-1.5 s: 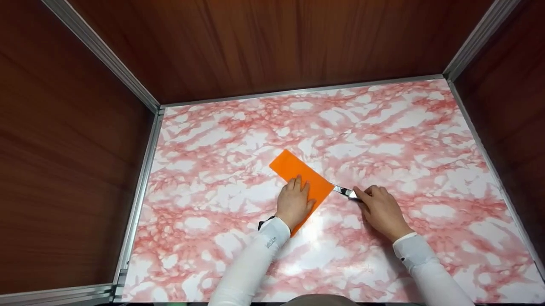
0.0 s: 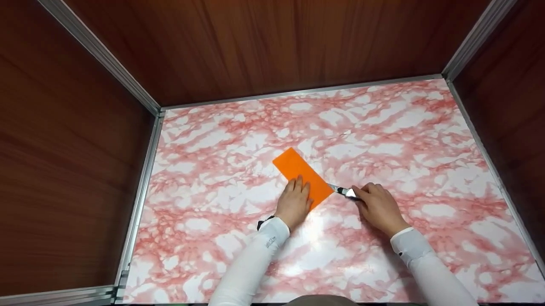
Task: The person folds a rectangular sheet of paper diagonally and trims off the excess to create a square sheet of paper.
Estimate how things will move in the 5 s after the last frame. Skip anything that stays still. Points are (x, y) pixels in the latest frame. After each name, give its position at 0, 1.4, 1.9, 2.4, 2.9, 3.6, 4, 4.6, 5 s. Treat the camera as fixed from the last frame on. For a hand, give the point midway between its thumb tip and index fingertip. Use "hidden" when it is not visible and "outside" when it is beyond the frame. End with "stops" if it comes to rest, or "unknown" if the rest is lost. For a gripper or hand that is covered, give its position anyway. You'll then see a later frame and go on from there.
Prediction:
black and white utility knife: (349, 193) (341, 194) (345, 191) (343, 192) (338, 192) (341, 190) (343, 189) (340, 189) (335, 187)
right hand: (358, 191) (349, 193) (355, 189) (351, 191) (345, 191) (347, 189) (351, 187) (347, 188) (343, 186)

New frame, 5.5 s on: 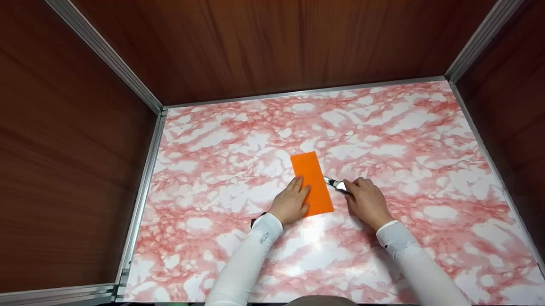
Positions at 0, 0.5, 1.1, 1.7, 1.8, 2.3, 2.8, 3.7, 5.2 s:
black and white utility knife: (341, 186) (343, 186) (336, 183) (340, 181) (342, 181) (342, 180) (335, 177) (341, 174) (336, 170)
right hand: (348, 185) (350, 185) (344, 183) (346, 180) (348, 180) (349, 180) (342, 175) (348, 171) (343, 168)

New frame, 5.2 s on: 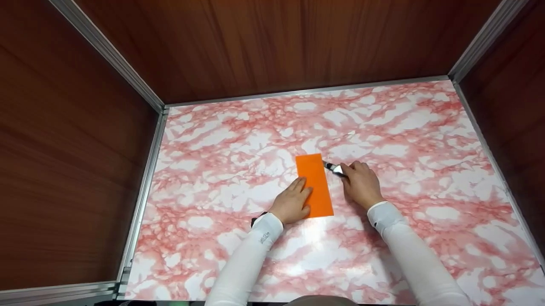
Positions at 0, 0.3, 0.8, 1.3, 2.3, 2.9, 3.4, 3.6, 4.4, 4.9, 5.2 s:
orange paper sheet: (315, 186) (315, 186) hidden hidden hidden (310, 184) (304, 192) (306, 191) (313, 191) stops
orange paper strip: hidden hidden hidden hidden hidden hidden (314, 180) (322, 179) (357, 181) (361, 179) (365, 178)
black and white utility knife: (338, 170) (346, 167) (363, 162) (397, 161) (405, 169) stops
right hand: (345, 168) (352, 166) (370, 162) (404, 160) (361, 173) (315, 198) (315, 198) (321, 196) (355, 193) (353, 189) (331, 194)

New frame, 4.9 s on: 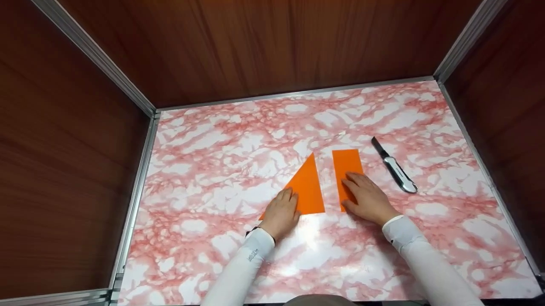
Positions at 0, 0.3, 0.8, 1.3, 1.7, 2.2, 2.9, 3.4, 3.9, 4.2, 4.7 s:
orange paper sheet: (306, 191) (306, 191) (305, 190) (304, 189) (303, 188) (305, 189) (313, 184) (311, 181) (306, 178) (305, 180) (302, 181)
left hand: (303, 199) (302, 198) (302, 190) (300, 187) (300, 187) (301, 189) (302, 177) (295, 178) (280, 174) stops
right hand: (345, 188) (323, 194) (318, 188) (316, 186) (312, 188) (318, 183) (325, 169) (333, 167) (336, 168) (337, 170) (335, 175)

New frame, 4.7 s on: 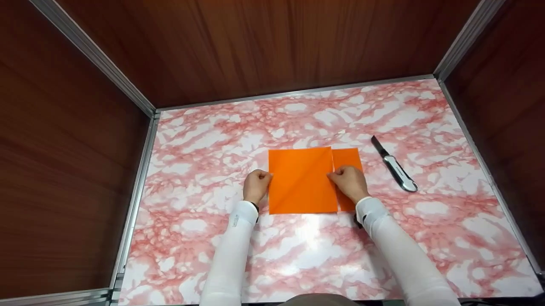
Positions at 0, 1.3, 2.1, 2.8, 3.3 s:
left hand: (276, 173) (274, 175) (296, 191) unknown
right hand: (335, 174) (323, 165) (316, 173) (301, 190) (320, 165)

